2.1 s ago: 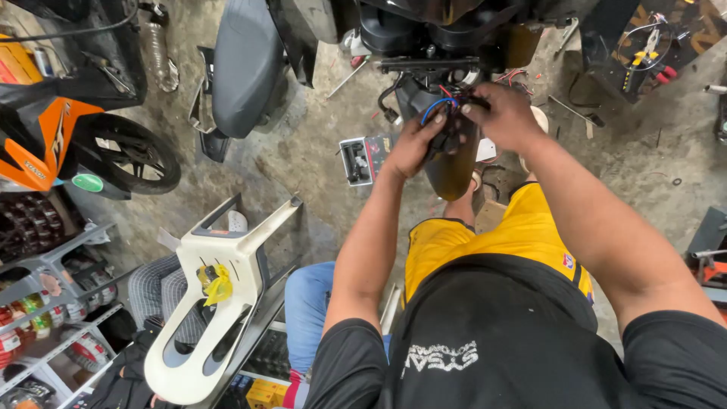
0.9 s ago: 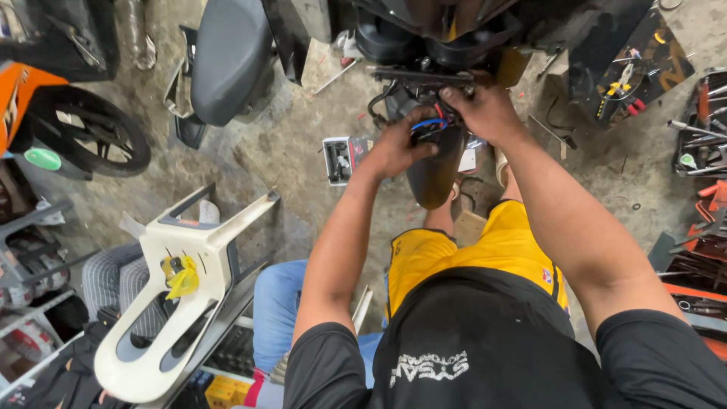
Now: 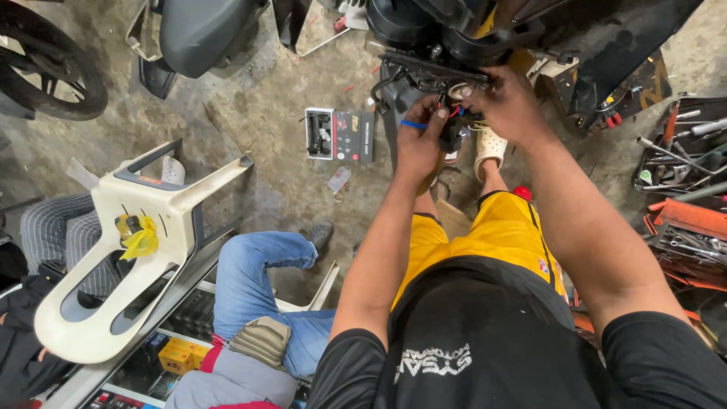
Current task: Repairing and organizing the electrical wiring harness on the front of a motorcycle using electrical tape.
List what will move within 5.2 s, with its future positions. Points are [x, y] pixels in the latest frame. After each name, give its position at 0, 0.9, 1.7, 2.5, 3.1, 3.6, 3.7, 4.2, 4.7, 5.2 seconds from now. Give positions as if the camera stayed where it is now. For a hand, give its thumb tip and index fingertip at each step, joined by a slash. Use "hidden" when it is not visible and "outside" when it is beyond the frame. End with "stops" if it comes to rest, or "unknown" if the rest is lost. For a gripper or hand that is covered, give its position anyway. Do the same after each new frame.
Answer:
roll of black electrical tape: [461, 91] [467, 91] [463, 90] [462, 100] [449, 95] stops
wiring harness with blue and red wires and black relay: [450, 120] [448, 123] [442, 125] [447, 120] [445, 126] [441, 133] [445, 132] [445, 129] [447, 133] [442, 127]
left hand: [443, 110]/[442, 99] [435, 107]/[440, 107] [447, 132]/[435, 113] [437, 113]/[430, 114] [441, 122]/[428, 119] [422, 132]/[425, 131] [424, 129]/[430, 131] [440, 117]/[435, 119] [433, 114]/[446, 116] [435, 114]/[442, 104]
right hand: [464, 90]/[473, 75] [473, 75]/[467, 68] [461, 78]/[458, 74] [475, 88]/[476, 88] [471, 89]/[471, 102] [442, 128]/[449, 98] [449, 120]/[452, 103] [451, 110]/[446, 110] [450, 112]/[446, 109] [463, 115]/[464, 121]

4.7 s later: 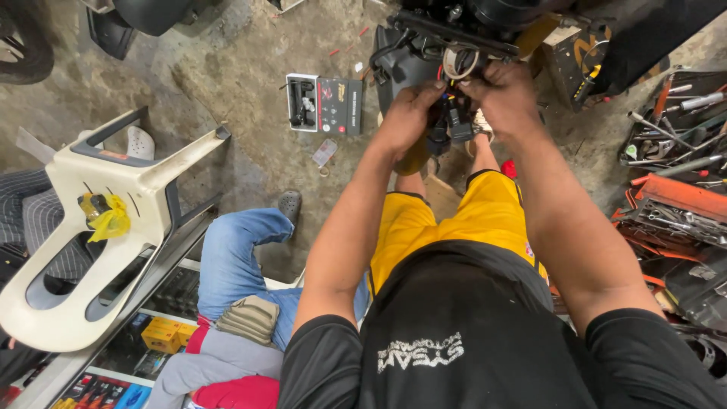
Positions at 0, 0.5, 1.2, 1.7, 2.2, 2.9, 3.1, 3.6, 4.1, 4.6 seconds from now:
wiring harness with blue and red wires and black relay: [454, 108] [450, 101] [438, 104] [430, 105] [439, 106] [438, 104] [442, 100] [444, 92] [450, 107] [461, 101]
left hand: [441, 86]/[453, 88] [444, 86]/[451, 75] [435, 80]/[441, 86] [428, 74]/[439, 73] [428, 81]/[440, 72] [429, 83]/[438, 69] [438, 85]/[438, 83] [442, 87]/[449, 63] [449, 80]/[454, 88] [453, 75]/[463, 64]
right hand: [459, 84]/[455, 80] [471, 87]/[470, 93] [448, 86]/[452, 86] [451, 97]/[465, 90] [454, 97]/[459, 85] [451, 93]/[459, 87] [472, 84]/[467, 101] [464, 83]/[468, 78] [455, 89]/[450, 79] [483, 85]/[482, 89]

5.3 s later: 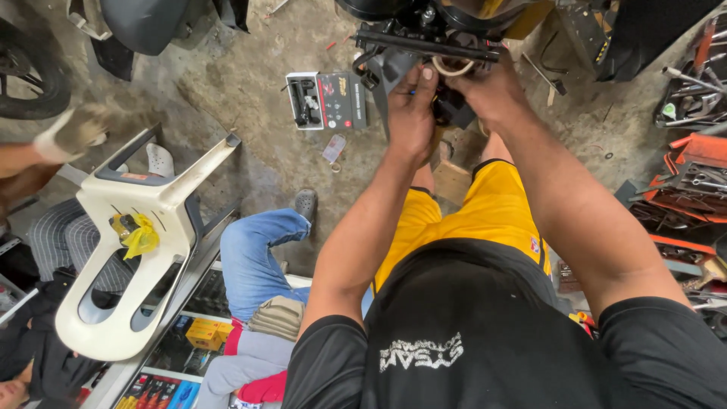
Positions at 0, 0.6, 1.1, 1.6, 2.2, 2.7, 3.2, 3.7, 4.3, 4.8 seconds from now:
roll of black electrical tape: [453, 64] [459, 64] [457, 67] [464, 80] [435, 71] [413, 64] [413, 64] [416, 70] [480, 71] hidden
wiring harness with blue and red wires and black relay: [451, 100] [441, 109] [429, 96] [423, 82] [451, 89] [471, 98] [442, 82] [436, 91] [430, 101] [436, 100]
left hand: [432, 69]/[444, 61] [437, 67]/[439, 94] [433, 69]/[436, 90] [433, 74]/[439, 65] [433, 69]/[451, 90] [446, 74]/[454, 71] [447, 74]/[456, 62] [454, 80]/[451, 101] [416, 64]/[446, 68] [435, 74]/[455, 73]
right hand: [441, 73]/[472, 49] [467, 94]/[475, 56] [478, 68]/[466, 53] [489, 61]/[498, 100] [495, 61]/[507, 55] [488, 82]/[474, 64] [446, 91]/[467, 34] [406, 94]/[442, 63] [496, 67]/[476, 52] [453, 60]/[445, 29]

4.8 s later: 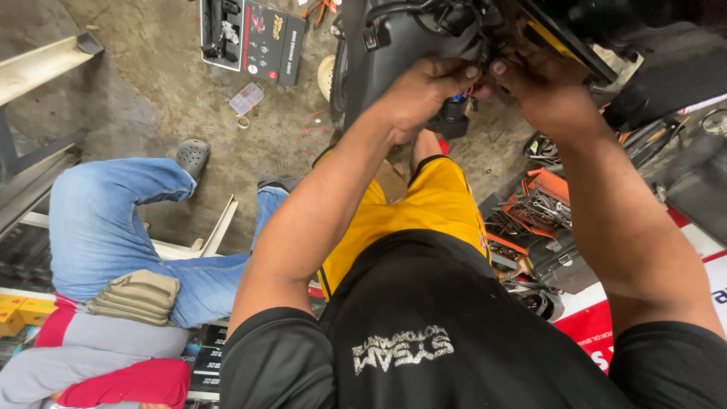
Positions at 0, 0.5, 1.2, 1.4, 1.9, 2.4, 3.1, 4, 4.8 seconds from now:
wiring harness with blue and red wires and black relay: [460, 99] [466, 94] [446, 87] [446, 83] [447, 73] [464, 88] [460, 105] [464, 79] [461, 82]
left hand: [479, 73]/[488, 78] [475, 69]/[474, 90] [484, 85]/[474, 69] [472, 89]/[464, 91] [475, 68]/[466, 65] [465, 68]/[467, 72] [476, 73]/[469, 71] [471, 75]/[472, 72] [480, 70]/[470, 56]
right hand: [496, 63]/[495, 25] [493, 69]/[499, 38] [452, 50]/[445, 54] [463, 63]/[457, 66] [462, 38]/[459, 42] [513, 75]/[507, 91] [487, 79]/[484, 70] [505, 68]/[511, 54] [515, 93]/[512, 68]

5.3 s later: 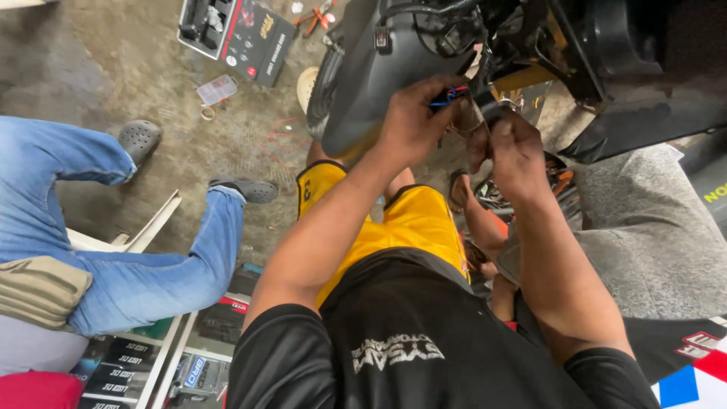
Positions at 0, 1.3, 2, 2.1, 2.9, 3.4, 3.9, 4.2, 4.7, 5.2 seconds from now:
roll of black electrical tape: [480, 115] [476, 105] [481, 117] [474, 107] [457, 68] [480, 133] [464, 108] [461, 93] [457, 68] [466, 67]
wiring harness with blue and red wires and black relay: [453, 98] [449, 109] [445, 102] [447, 100] [443, 107] [446, 105] [437, 98] [442, 95] [434, 105] [439, 92]
left hand: [461, 101]/[465, 83] [466, 110]/[470, 64] [445, 83]/[447, 92] [451, 87]/[449, 95] [457, 107]/[443, 51] [453, 123]/[456, 89] [446, 103]/[435, 95] [448, 110]/[452, 90] [449, 116]/[455, 79] [454, 118]/[447, 48]
right hand: [502, 117]/[479, 146] [459, 120]/[476, 110] [489, 121]/[480, 139] [484, 109]/[482, 126] [467, 82]/[480, 44] [490, 151]/[489, 171] [472, 104]/[469, 92] [472, 104]/[479, 114] [474, 93]/[485, 103] [461, 94]/[468, 98]

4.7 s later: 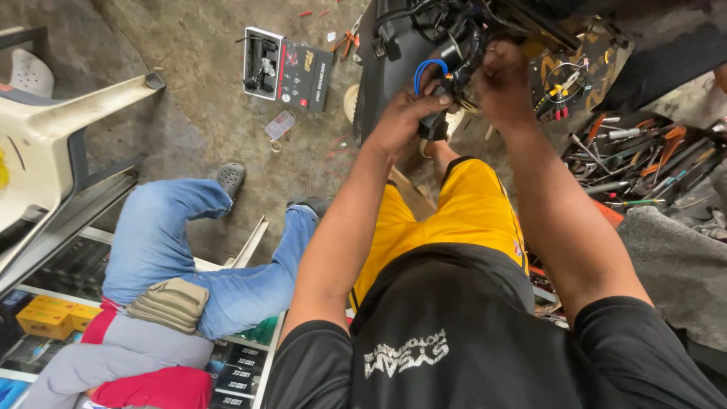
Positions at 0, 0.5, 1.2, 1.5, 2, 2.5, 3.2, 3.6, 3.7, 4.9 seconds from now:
roll of black electrical tape: [451, 52] [456, 49] hidden hidden hidden [458, 32] [471, 63] [443, 97] [434, 105] [443, 50]
wiring harness with blue and red wires and black relay: [437, 92] [436, 79] [446, 78] [449, 74] [452, 74] [434, 57] [442, 75] [445, 69] [445, 70] [437, 93]
left hand: [452, 100]/[454, 63] [456, 100]/[436, 36] [435, 85]/[440, 66] [443, 88]/[439, 62] [460, 84]/[438, 35] [449, 92]/[444, 18] [448, 97]/[458, 57] [430, 90]/[450, 68] [432, 89]/[452, 64] [436, 102]/[441, 46]
right hand: [483, 71]/[494, 77] [450, 76]/[459, 79] [486, 89]/[494, 98] [461, 65]/[449, 43] [474, 99]/[475, 93] [451, 66]/[452, 64] [485, 59]/[477, 80] [460, 110]/[444, 127] [454, 114]/[438, 131] [502, 112]/[494, 104]

